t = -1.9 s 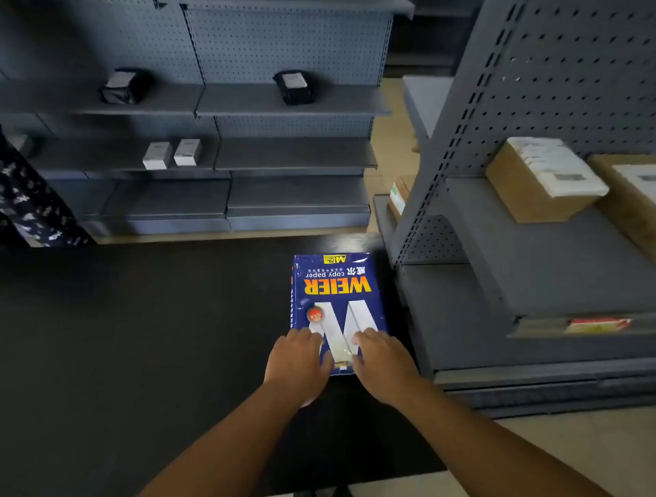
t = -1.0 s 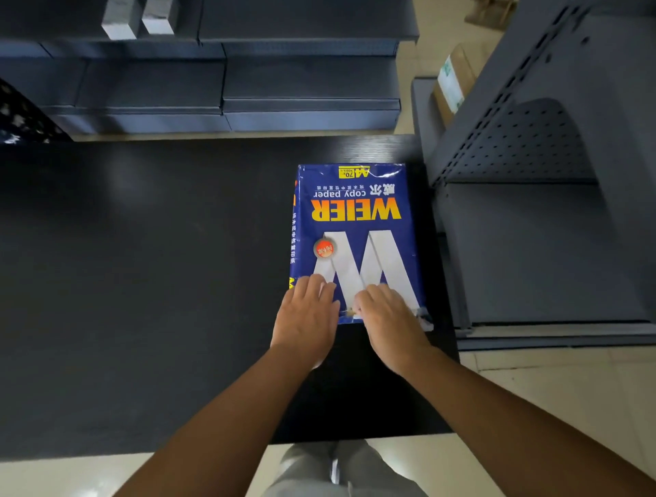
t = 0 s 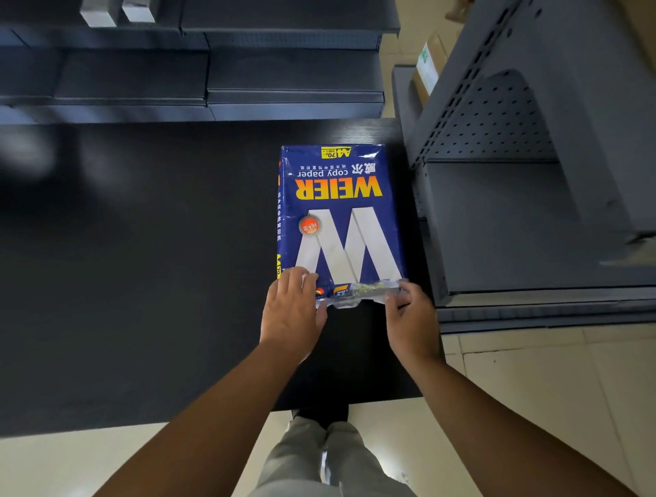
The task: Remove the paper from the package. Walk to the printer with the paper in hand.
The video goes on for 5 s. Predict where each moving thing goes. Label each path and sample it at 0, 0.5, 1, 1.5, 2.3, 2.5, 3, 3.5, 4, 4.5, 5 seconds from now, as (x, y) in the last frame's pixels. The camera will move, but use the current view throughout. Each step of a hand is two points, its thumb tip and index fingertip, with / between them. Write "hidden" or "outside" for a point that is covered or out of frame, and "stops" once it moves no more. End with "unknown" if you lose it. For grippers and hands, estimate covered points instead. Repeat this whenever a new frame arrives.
stack of white paper: hidden hidden hidden hidden (345, 336) (346, 336) (347, 338) (343, 385) outside outside outside
left hand: (327, 302)/(314, 277) (326, 301)/(312, 276) (325, 303)/(311, 274) (323, 306)/(310, 276) (292, 325)/(275, 306) (293, 336)/(287, 312) (289, 334)/(270, 306) (276, 396)/(275, 366) outside outside outside
right hand: (392, 291)/(402, 279) (390, 289)/(398, 281) (388, 286)/(397, 282) (386, 286)/(395, 284) (396, 385)/(394, 384) (393, 318)/(398, 298) (398, 323)/(399, 290) (393, 385)/(406, 346) outside/(384, 464) outside outside

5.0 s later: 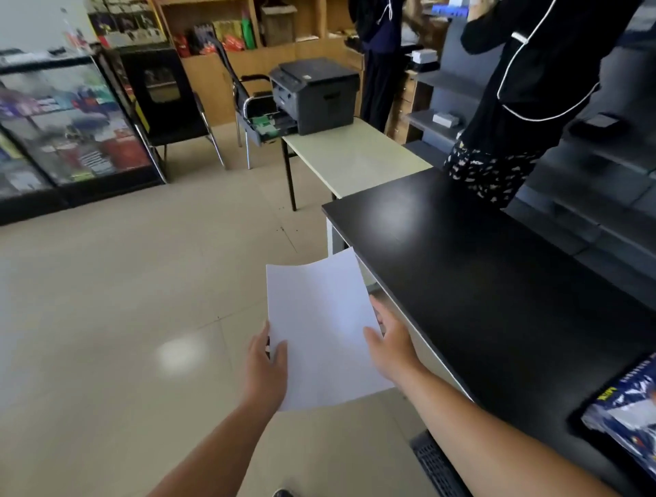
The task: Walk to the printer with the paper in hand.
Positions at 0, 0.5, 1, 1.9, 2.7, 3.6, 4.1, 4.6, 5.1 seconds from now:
stack of white paper: (323, 331) (246, 297) (218, 258) (222, 187) (192, 150) (181, 112) (168, 104) (176, 93) (207, 88)
left hand: (283, 342)/(273, 319) (205, 312)/(200, 291) (179, 269)/(179, 250) (193, 191)/(188, 183) (166, 151)/(162, 146) (161, 113)/(158, 109) (149, 105)/(146, 103) (158, 94)/(157, 91) (196, 89)/(197, 79)
right hand: (373, 333)/(364, 298) (289, 292)/(287, 265) (257, 252)/(255, 231) (251, 183)/(250, 171) (216, 149)/(217, 141) (201, 112)/(200, 105) (186, 103)/(185, 97) (192, 93)/(193, 87) (220, 95)/(221, 85)

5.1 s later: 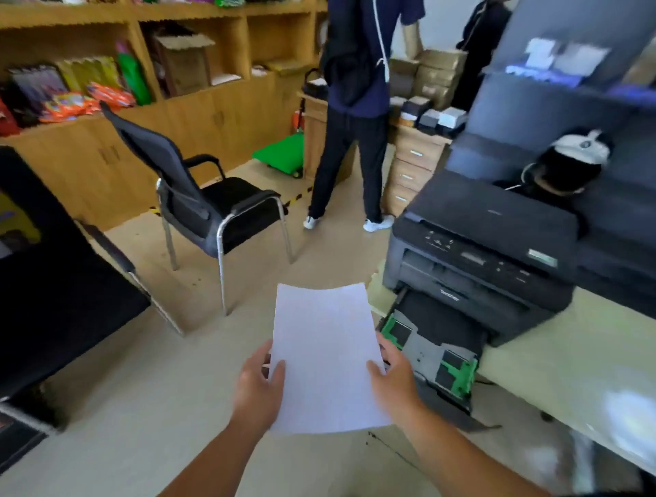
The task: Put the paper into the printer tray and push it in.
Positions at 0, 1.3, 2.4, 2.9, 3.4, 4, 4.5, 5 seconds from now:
stack of white paper: (326, 358) (429, 357) (432, 352) (434, 349) (433, 347) (434, 339) stops
left hand: (281, 363)/(286, 339) (397, 338)/(402, 326) (402, 329)/(400, 312) (403, 328)/(400, 312) (404, 326)/(400, 310) (397, 323)/(399, 313) stops
right hand: (376, 367)/(368, 335) (467, 389)/(473, 369) (462, 384)/(471, 371) (468, 376)/(479, 365) (466, 370)/(476, 363) (467, 353)/(479, 348) (466, 378)/(483, 376) (473, 381)/(474, 386)

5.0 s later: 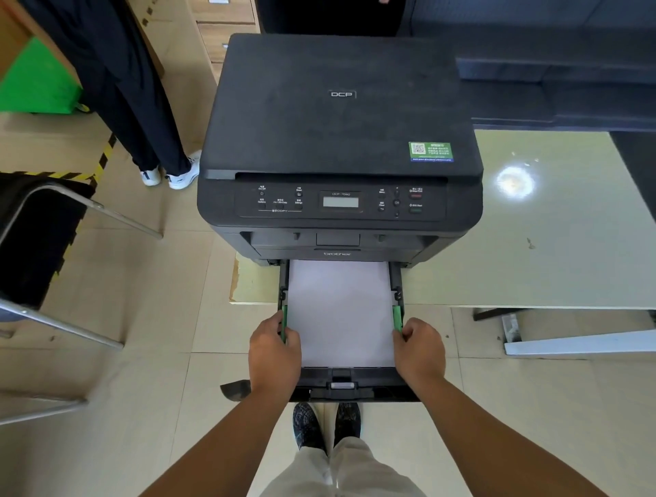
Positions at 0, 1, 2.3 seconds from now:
stack of white paper: (340, 313) (340, 313) (338, 275)
black printer paper tray: (340, 334) (340, 334) (338, 289)
left hand: (285, 329)/(281, 310) (302, 375)/(305, 341) (313, 343)/(313, 315)
right hand: (400, 334)/(403, 346) (376, 359)/(378, 364) (361, 342)/(362, 322)

